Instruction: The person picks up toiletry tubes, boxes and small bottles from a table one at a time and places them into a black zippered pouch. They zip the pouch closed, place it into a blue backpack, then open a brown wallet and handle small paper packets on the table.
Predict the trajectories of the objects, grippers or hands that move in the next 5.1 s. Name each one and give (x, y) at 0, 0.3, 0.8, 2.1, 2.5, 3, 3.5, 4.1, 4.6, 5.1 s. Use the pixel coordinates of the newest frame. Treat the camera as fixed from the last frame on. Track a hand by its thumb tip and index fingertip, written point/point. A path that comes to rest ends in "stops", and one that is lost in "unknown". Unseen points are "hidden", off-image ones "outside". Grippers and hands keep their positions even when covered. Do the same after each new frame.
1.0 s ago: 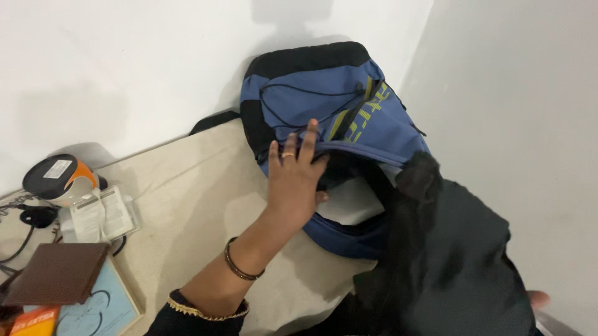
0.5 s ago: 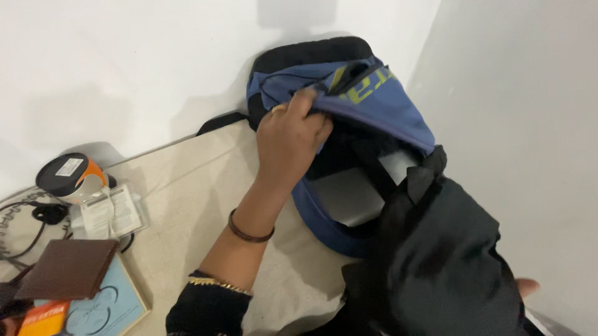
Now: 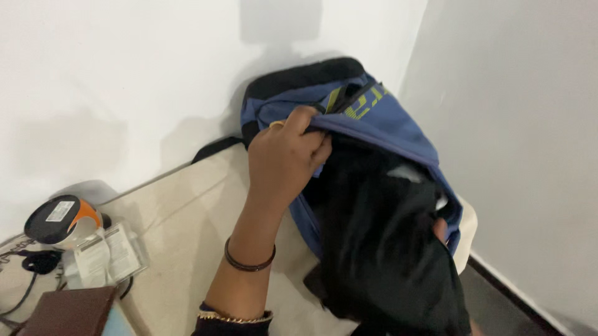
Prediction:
black fabric pouch: (388, 243) (354, 204) (368, 173) hidden hidden hidden hidden hidden hidden hidden
blue backpack: (353, 149) (352, 160) (354, 172) (324, 176) (346, 173) (252, 216) stops
brown leather wallet: (70, 314) (70, 314) (70, 314) (70, 314) (70, 314) (70, 314) (70, 314) (90, 296) (144, 254) (157, 251)
left hand: (329, 137)/(317, 143) (331, 140)/(319, 143) (335, 135)/(326, 138) (334, 152)/(327, 154) (322, 128)/(318, 113) (358, 210)/(358, 179) (198, 261)/(188, 231) (122, 289)/(48, 271) (87, 260)/(111, 225) (72, 253)/(150, 218)
right hand: (433, 204)/(396, 203) (385, 149)/(363, 156) (380, 114)/(380, 118) (331, 108)/(337, 76) (366, 165)/(369, 138) (407, 290)/(392, 256) (288, 313)/(275, 309) (201, 271)/(198, 265) (189, 266)/(190, 199) (209, 281)/(189, 216)

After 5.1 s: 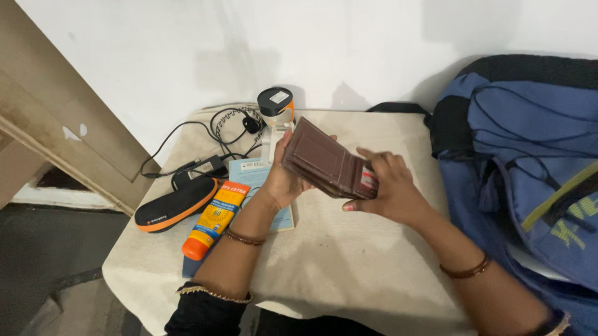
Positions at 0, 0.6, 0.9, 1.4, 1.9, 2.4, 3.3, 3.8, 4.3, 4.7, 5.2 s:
brown leather wallet: (332, 164) (340, 168) (349, 163) (346, 166) (310, 153) (306, 147) stops
folded white paper slip: hidden hidden (347, 184) (341, 184) (361, 173) (359, 187) (369, 186) (369, 204) (382, 200) (386, 214) (388, 201)
white Fastrack card: hidden hidden hidden hidden hidden hidden (420, 163) (418, 219) stops
left hand: (287, 131)/(332, 138) (325, 161)/(349, 164) (321, 163)/(336, 157) (326, 169)/(334, 156) (302, 150)/(310, 144) (326, 159)/(290, 130) (355, 192)/(351, 186) (342, 191)/(352, 190) (360, 209)/(363, 196) (372, 235)/(381, 200) (372, 211)/(379, 208)
right hand: (347, 213)/(360, 153) (348, 185)/(357, 160) (375, 164)/(377, 152) (349, 198)/(362, 177) (372, 174)/(369, 168) (365, 180)/(363, 172) (427, 157)/(431, 138) (400, 208)/(389, 179) (406, 195)/(400, 191) (403, 202)/(402, 193) (407, 186)/(414, 183)

